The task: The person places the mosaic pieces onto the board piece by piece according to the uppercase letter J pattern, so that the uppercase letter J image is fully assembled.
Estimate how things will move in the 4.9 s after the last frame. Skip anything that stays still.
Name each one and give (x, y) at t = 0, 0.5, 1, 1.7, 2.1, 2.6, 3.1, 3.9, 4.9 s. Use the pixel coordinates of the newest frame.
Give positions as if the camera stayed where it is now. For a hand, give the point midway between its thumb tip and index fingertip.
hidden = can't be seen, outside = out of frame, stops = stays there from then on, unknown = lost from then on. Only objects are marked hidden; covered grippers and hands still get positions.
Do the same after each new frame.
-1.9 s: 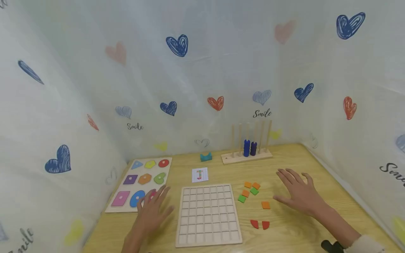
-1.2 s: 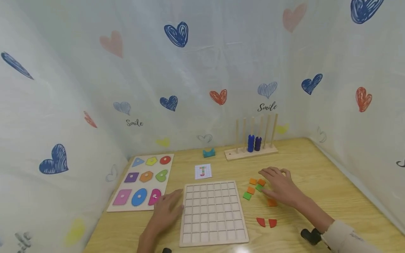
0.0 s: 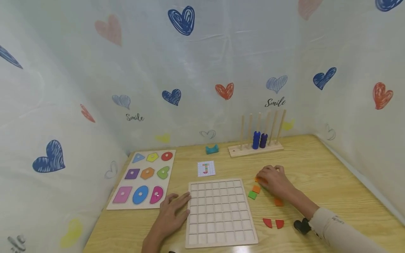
orange square tile: (258, 180) (257, 177) (248, 177) (232, 181) (224, 184) (218, 187) (213, 189) (209, 192) (208, 193)
right hand: (256, 182) (256, 180) (247, 181) (231, 185) (223, 188) (216, 190) (211, 192) (207, 196) (206, 196)

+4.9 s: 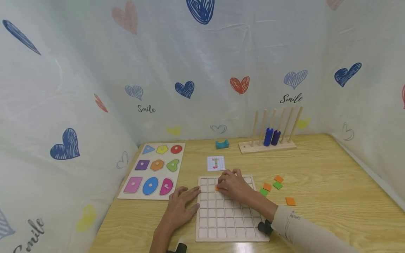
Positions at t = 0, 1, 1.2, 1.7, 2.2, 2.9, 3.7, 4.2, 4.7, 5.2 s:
orange square tile: (267, 187) hidden hidden hidden (268, 186) (270, 188) (264, 185) (258, 184) (253, 184) (249, 185)
right hand: (216, 191) (238, 189) (245, 189) (256, 189) (263, 189) (269, 191) (263, 188) (256, 188) (251, 189) (247, 189)

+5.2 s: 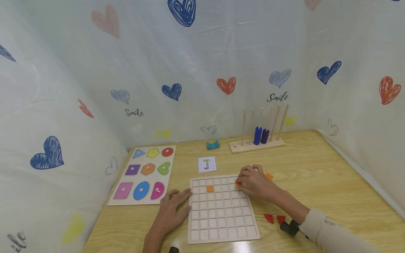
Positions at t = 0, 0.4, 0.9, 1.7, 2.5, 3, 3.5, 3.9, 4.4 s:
orange square tile: (239, 185) (235, 185) (231, 186) (226, 187) stops
right hand: (236, 189) (233, 189) (229, 189) (224, 190) (223, 191) (223, 191) (225, 190) (236, 188) (246, 189)

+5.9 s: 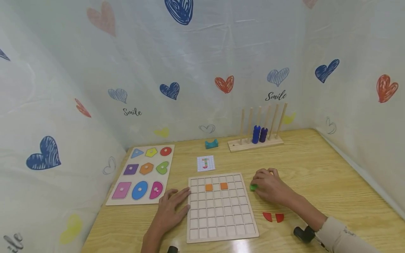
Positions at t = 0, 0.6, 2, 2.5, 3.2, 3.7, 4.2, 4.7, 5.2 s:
green square tile: (253, 187) (250, 185) (240, 185) (237, 185) (234, 185) (230, 185) (226, 185) (224, 186) (220, 185)
right hand: (253, 190) (249, 188) (239, 188) (236, 187) (233, 188) (229, 188) (225, 188) (222, 189) (218, 188)

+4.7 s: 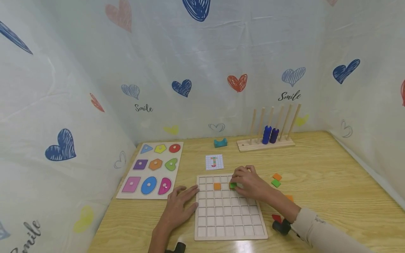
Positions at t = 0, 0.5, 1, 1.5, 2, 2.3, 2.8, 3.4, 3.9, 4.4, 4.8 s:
green square tile: (233, 186) (230, 185) (226, 186) stops
right hand: (231, 188) (227, 187) (225, 188) (223, 189) (223, 190) (223, 189) (238, 187) (258, 192) (270, 195) (280, 198) (284, 201)

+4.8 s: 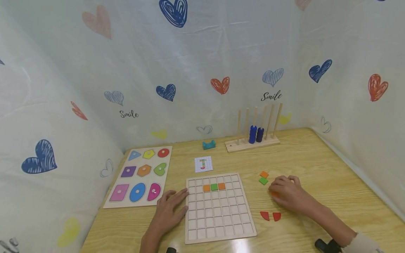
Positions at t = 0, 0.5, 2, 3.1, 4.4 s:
orange square tile: (275, 195) (275, 195) (248, 188) (228, 190) (216, 194)
right hand: (271, 197) (272, 199) (244, 192) (224, 194) (211, 197)

